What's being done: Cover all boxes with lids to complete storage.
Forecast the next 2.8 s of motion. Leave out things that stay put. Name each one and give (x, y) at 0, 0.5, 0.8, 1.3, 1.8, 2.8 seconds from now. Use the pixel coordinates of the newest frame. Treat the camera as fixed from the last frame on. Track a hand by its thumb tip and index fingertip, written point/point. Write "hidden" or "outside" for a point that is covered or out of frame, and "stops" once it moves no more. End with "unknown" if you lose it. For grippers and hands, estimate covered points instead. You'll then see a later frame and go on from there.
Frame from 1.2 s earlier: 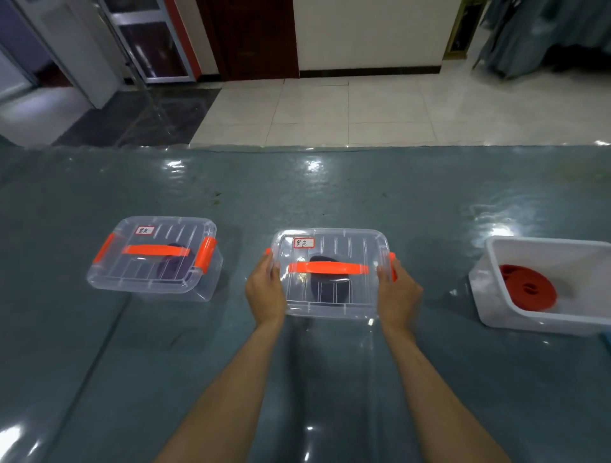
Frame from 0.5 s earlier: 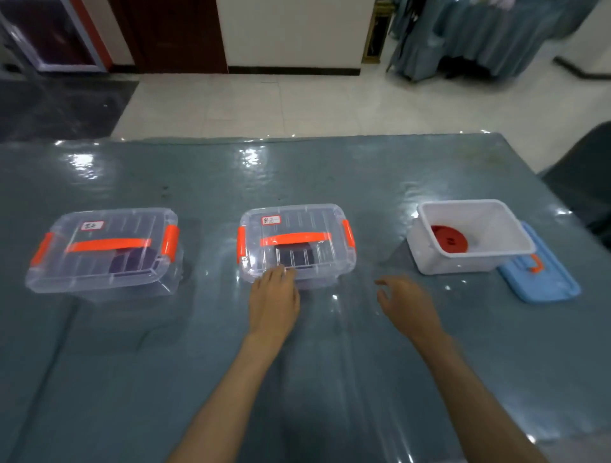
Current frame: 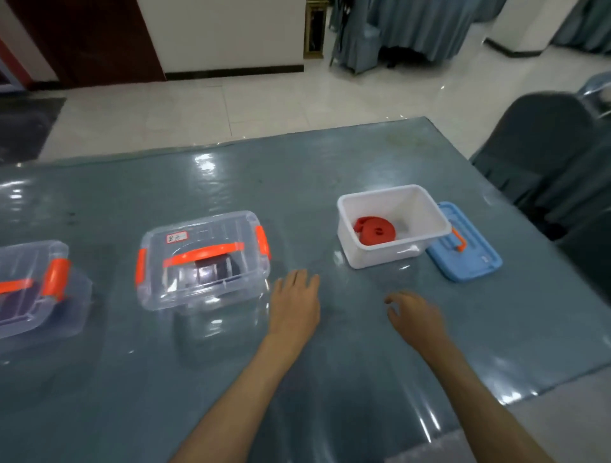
blue lid with orange handle: (461, 242) (461, 242) (457, 240) (454, 211) (391, 218) (387, 224)
left hand: (310, 294)/(315, 271) (375, 270)/(384, 236) (376, 277)/(380, 236) (376, 278)/(383, 240) (353, 224)/(341, 220) (351, 216)/(337, 205)
right hand: (392, 307)/(388, 301) (464, 266)/(461, 258) (468, 248)/(470, 246) (480, 214)/(476, 219) (420, 204)/(417, 204) (425, 210)/(433, 196)

